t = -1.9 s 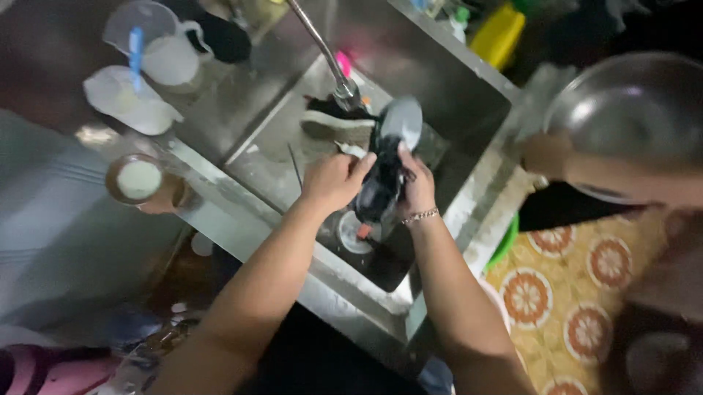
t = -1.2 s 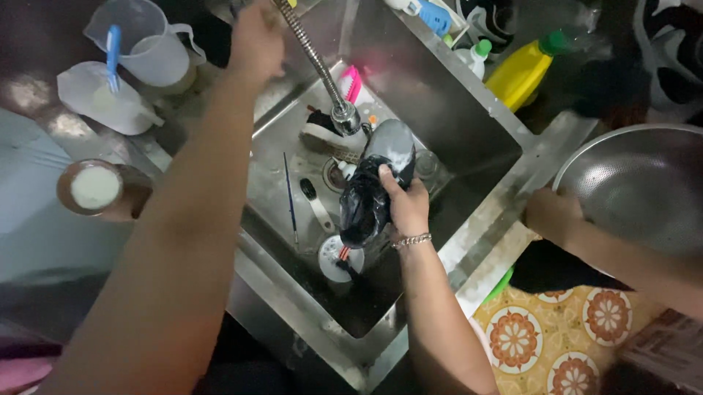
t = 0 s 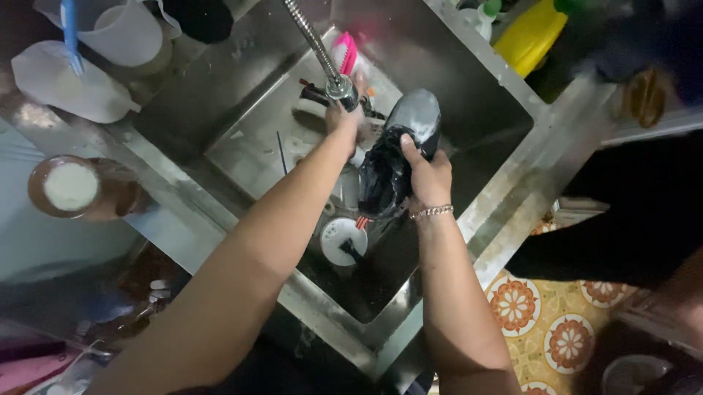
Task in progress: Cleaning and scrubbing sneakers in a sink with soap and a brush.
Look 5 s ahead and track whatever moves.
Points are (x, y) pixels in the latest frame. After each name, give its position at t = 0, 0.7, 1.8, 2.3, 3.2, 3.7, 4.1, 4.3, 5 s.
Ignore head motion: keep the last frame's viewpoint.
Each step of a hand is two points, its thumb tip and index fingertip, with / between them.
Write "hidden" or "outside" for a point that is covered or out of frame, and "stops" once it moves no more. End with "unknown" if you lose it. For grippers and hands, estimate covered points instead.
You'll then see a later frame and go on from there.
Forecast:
black sneaker with gray toe: (400, 154) (354, 213) (360, 199) (366, 177) (374, 156) (375, 149) (383, 142) (386, 139) (402, 132)
flexible chrome faucet sprayer: (342, 91) (338, 105) (354, 108) (351, 116) (351, 119) (350, 119) stops
left hand: (353, 88)/(352, 99) (322, 84)/(328, 115) (341, 87)/(345, 113) (335, 95)/(343, 119) (337, 95)/(339, 124) (334, 97)/(338, 124) (332, 99)/(334, 128) stops
right hand: (405, 138)/(411, 142) (351, 203)/(373, 197) (357, 182)/(376, 166) (371, 161)/(384, 145) (386, 144)/(387, 141) (388, 141)/(389, 138) (396, 138)/(395, 135) (401, 135)/(399, 134) (423, 131)/(419, 133)

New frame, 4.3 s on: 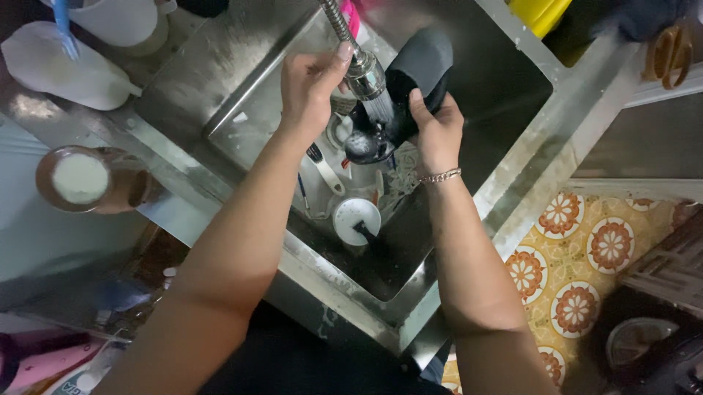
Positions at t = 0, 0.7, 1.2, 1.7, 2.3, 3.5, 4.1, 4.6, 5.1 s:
black sneaker with gray toe: (401, 97) (418, 88) (431, 79) (434, 80) (395, 112) (362, 144) (385, 117) (375, 113) (365, 132)
right hand: (417, 91)/(414, 91) (440, 86)/(435, 88) (454, 79)/(450, 78) (462, 79)/(457, 78) (423, 91)/(419, 90) (363, 111)/(354, 119) (412, 94)/(386, 94) (406, 98)/(384, 96) (379, 125)/(366, 119)

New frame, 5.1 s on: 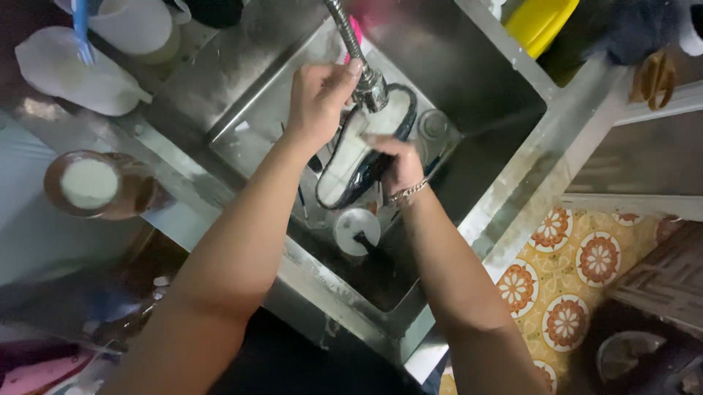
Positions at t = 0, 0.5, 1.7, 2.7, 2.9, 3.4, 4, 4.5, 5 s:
black sneaker with gray toe: (365, 147) (358, 156) (411, 116) (449, 118) (420, 123) (359, 126) (358, 147) (360, 158) (355, 153)
flexible chrome faucet sprayer: (370, 89) (375, 83) (369, 95) (355, 98) stops
left hand: (358, 64)/(352, 98) (362, 58)/(361, 91) (354, 70)/(357, 97) (370, 80)/(357, 84) (392, 91)/(413, 124) (340, 137)/(330, 105) (340, 152)/(336, 134) (371, 107)/(364, 105) (353, 109)/(355, 100)
right hand: (378, 140)/(366, 134) (372, 156)/(367, 155) (432, 115)/(427, 110) (508, 96)/(473, 82) (486, 99)/(445, 90) (386, 101)/(363, 107) (353, 146)/(357, 131) (351, 156)/(349, 141) (353, 135)/(345, 141)

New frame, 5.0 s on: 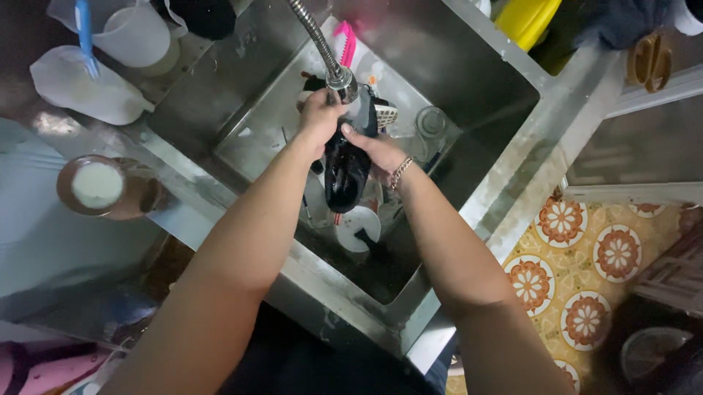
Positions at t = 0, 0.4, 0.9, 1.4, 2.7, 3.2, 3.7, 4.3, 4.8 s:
black sneaker with gray toe: (350, 148) (347, 147) (349, 132) (350, 129) (379, 98) (390, 90) (403, 76) (449, 87) (419, 91)
flexible chrome faucet sprayer: (342, 83) (342, 83) (342, 83) (342, 83) (342, 83) (342, 83) (342, 83) (342, 83) (366, 82)
left hand: (347, 106)/(349, 97) (345, 111)/(347, 97) (339, 98)/(342, 93) (337, 102)/(345, 105) (347, 117)/(350, 108) (349, 126)/(355, 106) (362, 108)/(360, 104) (333, 80)/(341, 81) (347, 68)/(364, 72)
right hand: (347, 128)/(340, 136) (343, 134)/(341, 132) (346, 126)/(352, 131) (353, 125)/(358, 122) (380, 90)/(378, 102) (390, 82)/(393, 84) (405, 79)/(416, 75) (444, 83)/(469, 67) (432, 76)/(433, 93)

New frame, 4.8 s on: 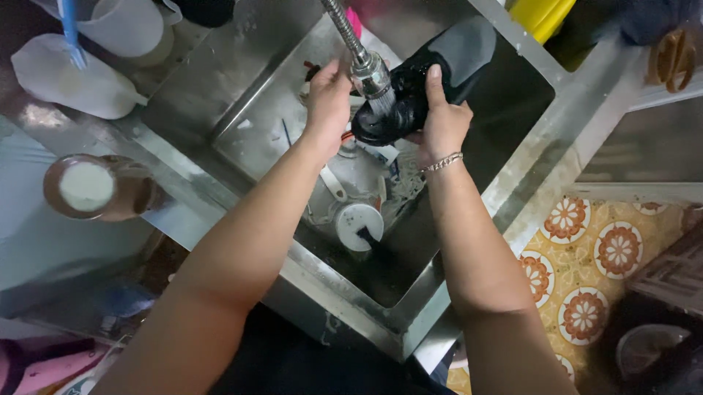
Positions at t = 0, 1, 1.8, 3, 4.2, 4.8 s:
black sneaker with gray toe: (423, 83) (380, 118) (371, 131) (392, 88) (372, 141) (514, 269)
flexible chrome faucet sprayer: (369, 75) (363, 73) (362, 66) (352, 89) stops
left hand: (349, 60)/(367, 64) (344, 56)/(361, 67) (343, 53)/(358, 63) (332, 62)/(350, 74) (360, 116)/(364, 91) (330, 148)/(334, 128)
right hand: (437, 67)/(438, 85) (390, 94)/(379, 101) (364, 118)/(367, 113) (385, 92)/(392, 87) (395, 199)/(397, 166) (513, 282)/(513, 284)

